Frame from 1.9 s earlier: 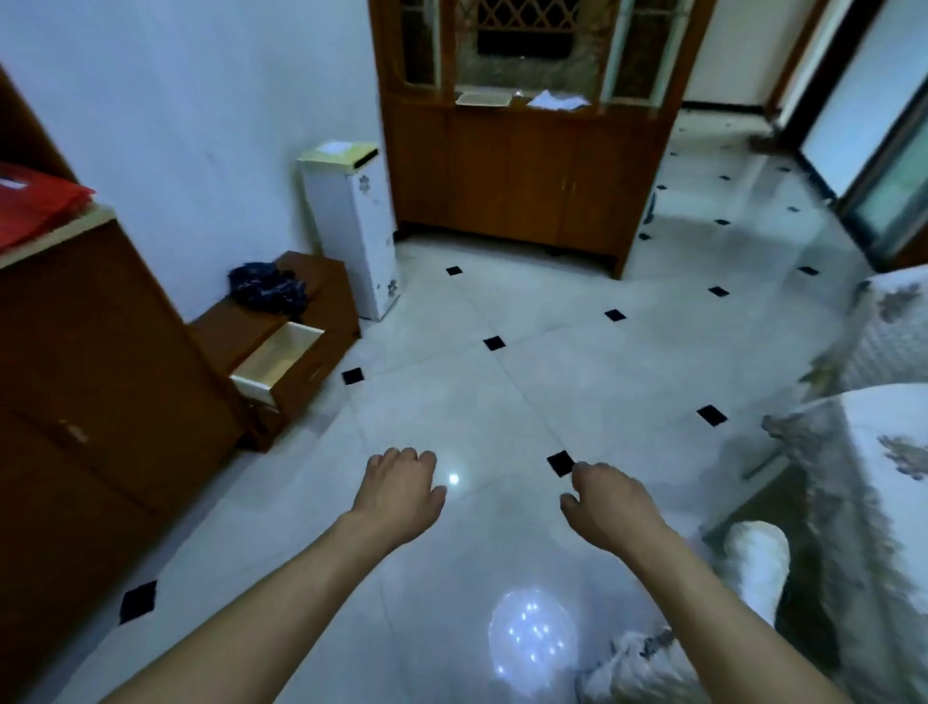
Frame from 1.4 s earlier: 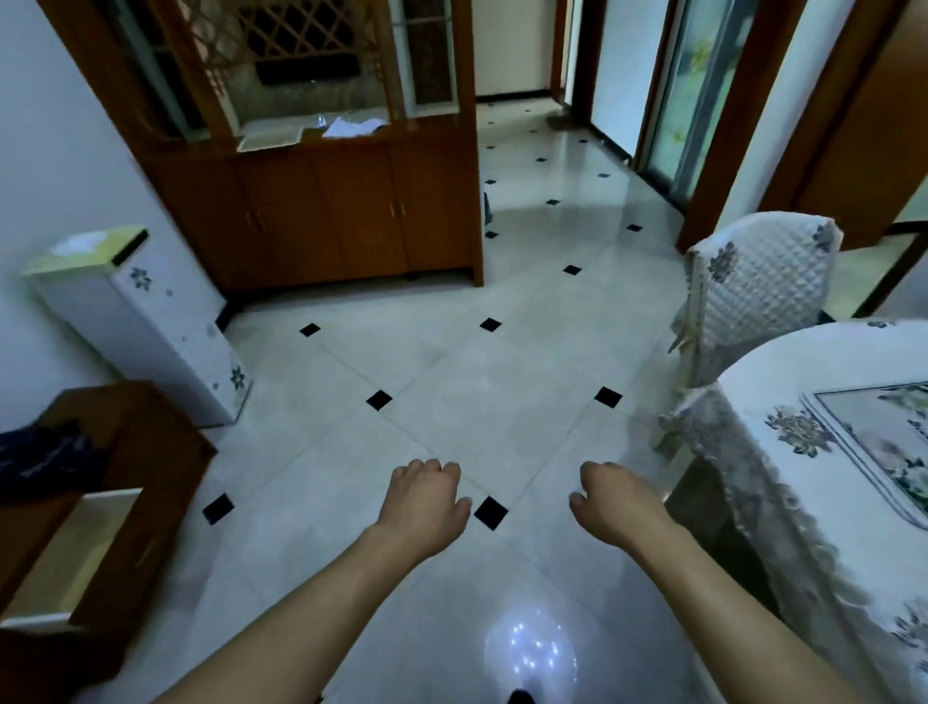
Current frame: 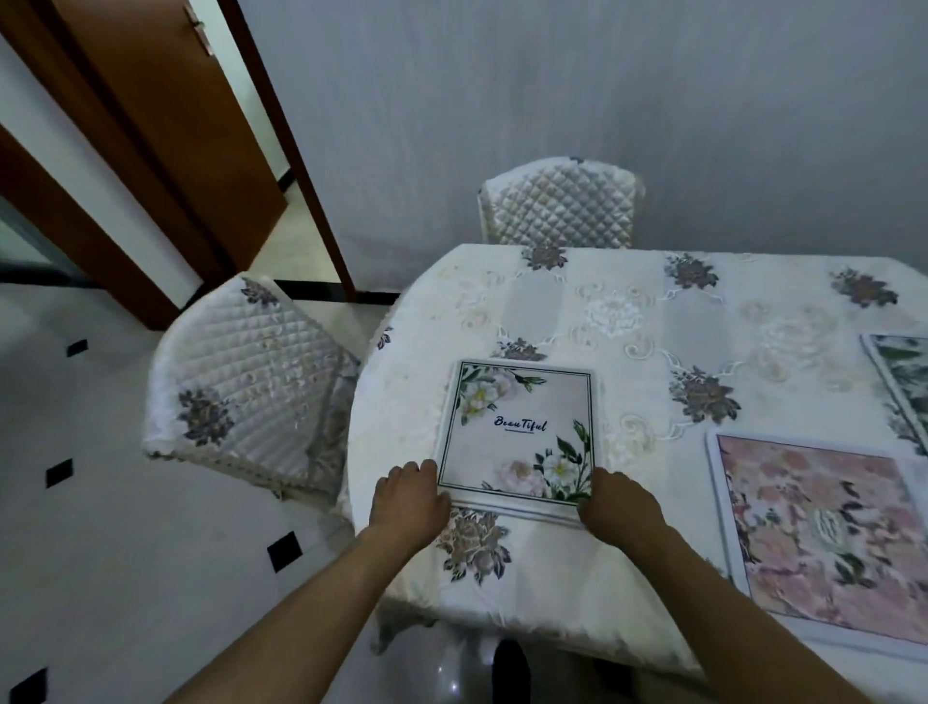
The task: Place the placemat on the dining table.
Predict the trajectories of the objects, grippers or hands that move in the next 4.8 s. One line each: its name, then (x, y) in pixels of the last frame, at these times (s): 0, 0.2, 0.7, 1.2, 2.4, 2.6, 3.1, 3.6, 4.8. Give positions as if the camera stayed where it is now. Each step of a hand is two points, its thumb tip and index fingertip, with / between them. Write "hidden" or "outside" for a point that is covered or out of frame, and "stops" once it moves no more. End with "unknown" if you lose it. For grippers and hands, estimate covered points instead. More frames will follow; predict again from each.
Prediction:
white floral placemat with 'Beautiful' lettering: (519, 434) (520, 433) (520, 431) (453, 400) (25, 332) (14, 302) (72, 235) (195, 177) (383, 136)
left hand: (446, 489)/(430, 480) (444, 478)/(428, 468) (445, 470)/(435, 470) (363, 434)/(359, 438) outside outside outside (132, 178)/(127, 180) (379, 117)/(375, 117)
right hand: (588, 501)/(595, 495) (589, 492)/(599, 485) (588, 466)/(597, 474) (521, 406)/(525, 416) (91, 321)/(99, 334) (80, 288)/(80, 297) (110, 238)/(112, 249) (216, 200)/(208, 210) (355, 177)/(338, 176)

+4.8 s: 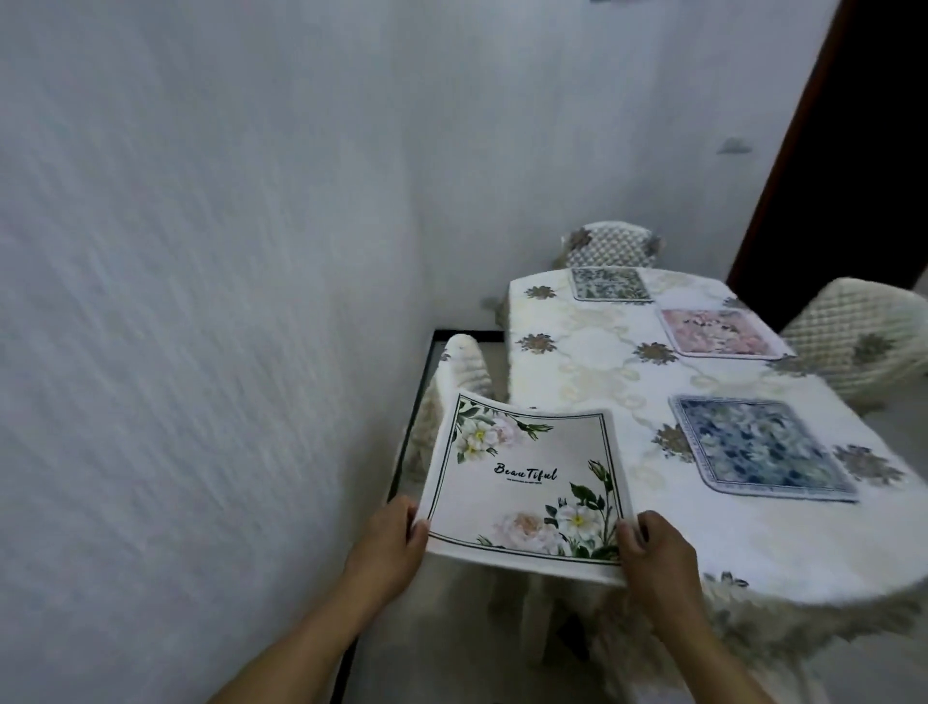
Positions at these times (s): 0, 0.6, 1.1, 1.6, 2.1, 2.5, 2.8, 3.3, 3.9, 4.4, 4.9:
white floral placemat with 'Beautiful' lettering: (525, 483) (531, 353) (562, 336) (573, 356) (576, 383) (578, 387) (579, 396) stops
left hand: (424, 516)/(416, 527) (463, 364)/(458, 365) (507, 319)/(501, 318) (532, 326)/(528, 322) (537, 354)/(533, 348) (543, 367)/(560, 361) (543, 376)/(561, 379) (586, 384)/(605, 385) (597, 366)/(610, 366) (522, 375)/(558, 367) (561, 348)/(562, 342)
right hand: (628, 527)/(641, 553) (591, 388)/(596, 399) (586, 375)/(580, 382) (575, 395)/(567, 399) (557, 412)/(546, 416) (555, 385)/(576, 396) (548, 383)/(570, 387) (605, 389)/(629, 395) (623, 418)/(651, 424) (514, 407)/(534, 422) (569, 389)/(572, 394)

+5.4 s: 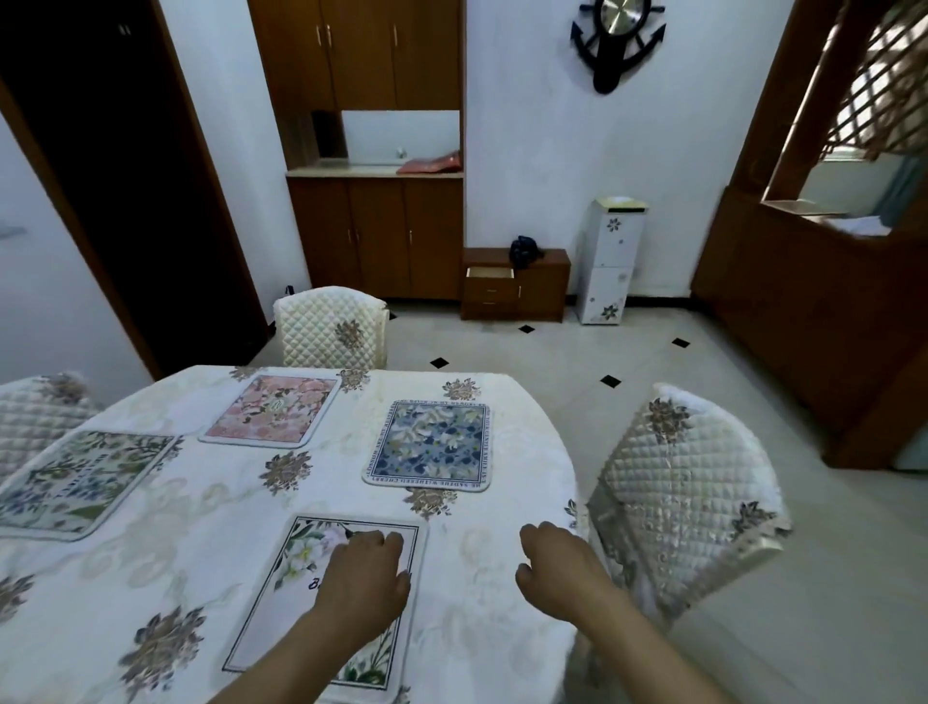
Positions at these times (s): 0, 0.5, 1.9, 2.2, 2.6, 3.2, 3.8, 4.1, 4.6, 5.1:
left hand: (408, 563)/(395, 553) (549, 577)/(533, 562) (787, 344)/(772, 344) (726, 344)/(715, 343) (659, 344)/(648, 348) (581, 351)/(571, 358) (552, 361)/(552, 372) (510, 384)/(513, 394) (487, 403)/(491, 405) (494, 399)/(498, 396)
right hand: (522, 559)/(534, 555) (673, 587)/(673, 583) (869, 341)/(876, 341) (791, 316)/(794, 315) (690, 297)/(692, 294) (574, 306)/(572, 304) (509, 320)/(506, 318) (467, 340)/(466, 334) (409, 387)/(395, 391) (409, 395)/(409, 390)

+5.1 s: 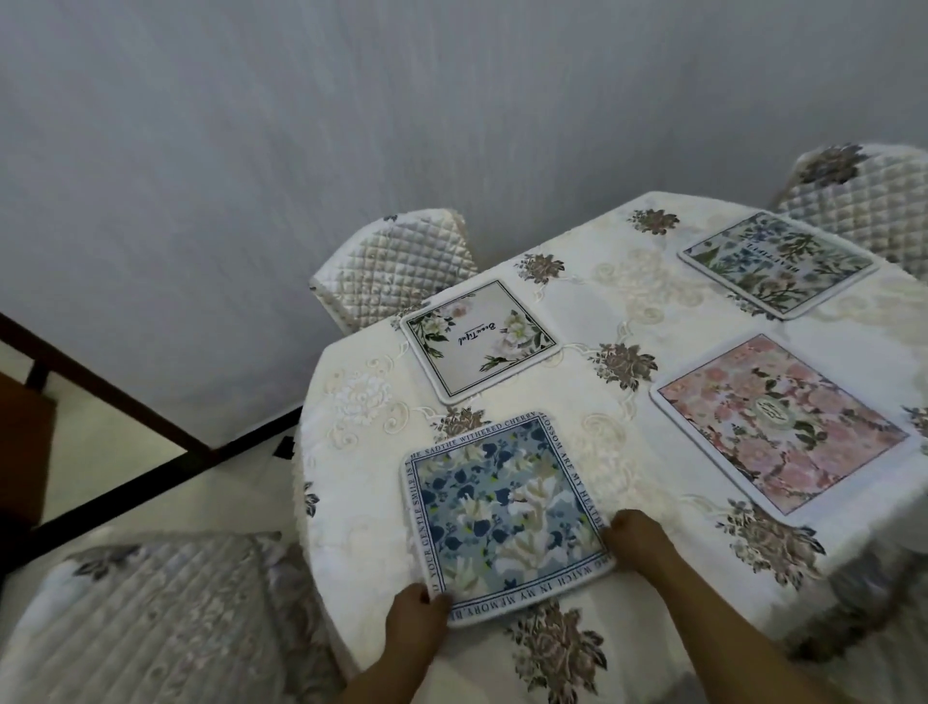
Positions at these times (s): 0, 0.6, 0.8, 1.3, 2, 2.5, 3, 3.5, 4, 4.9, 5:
blue floral placemat: (505, 514) (379, 570) (327, 615) (204, 703) (252, 551) (344, 508) (370, 501) stops
left hand: (446, 596)/(444, 610) (284, 561)/(250, 577) (236, 589)/(205, 603) (142, 631)/(105, 646) (238, 492)/(220, 495) (308, 476)/(299, 479) (336, 531)/(365, 510) (387, 476)/(414, 455) (432, 449)/(454, 421) (280, 515)/(305, 504) (247, 513)/(271, 499)
right hand: (604, 532)/(615, 543) (478, 676)/outside outside outside (287, 664)/(277, 691) (369, 606)/(354, 633) (338, 533)/(370, 522) (401, 508)/(442, 496) (457, 480)/(491, 466) (291, 599)/(310, 611) (251, 622)/(250, 642)

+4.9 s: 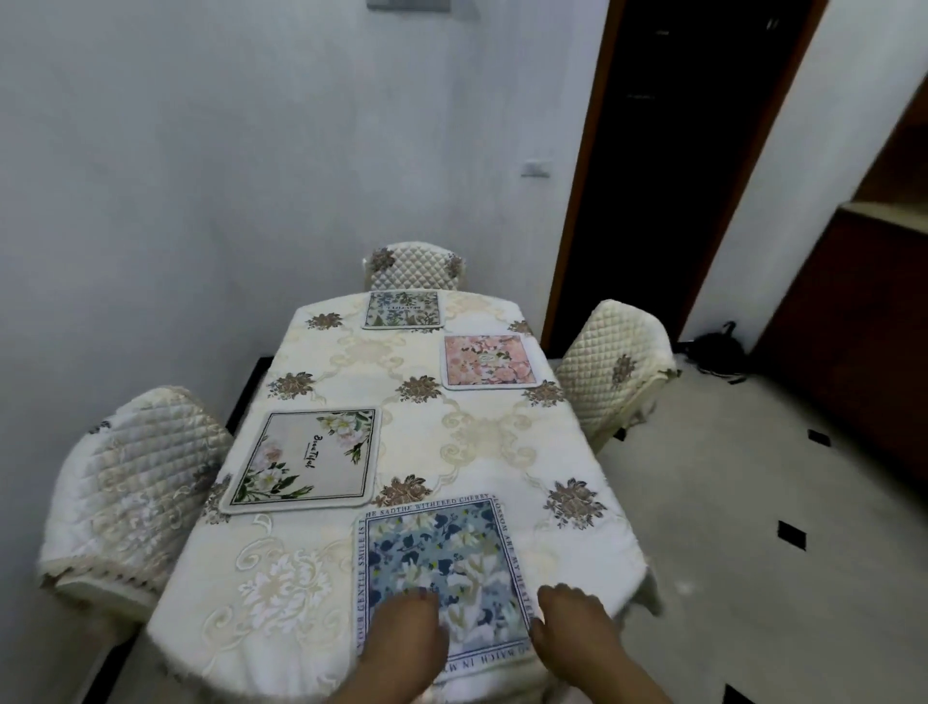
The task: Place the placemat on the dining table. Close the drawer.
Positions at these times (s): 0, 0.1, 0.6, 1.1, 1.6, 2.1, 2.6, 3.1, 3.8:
left hand: (446, 623)/(436, 610) (464, 598)/(451, 586) (742, 652)/(703, 624) outside outside outside outside outside outside
right hand: (533, 614)/(542, 608) (562, 606)/(577, 607) outside outside outside outside outside outside outside

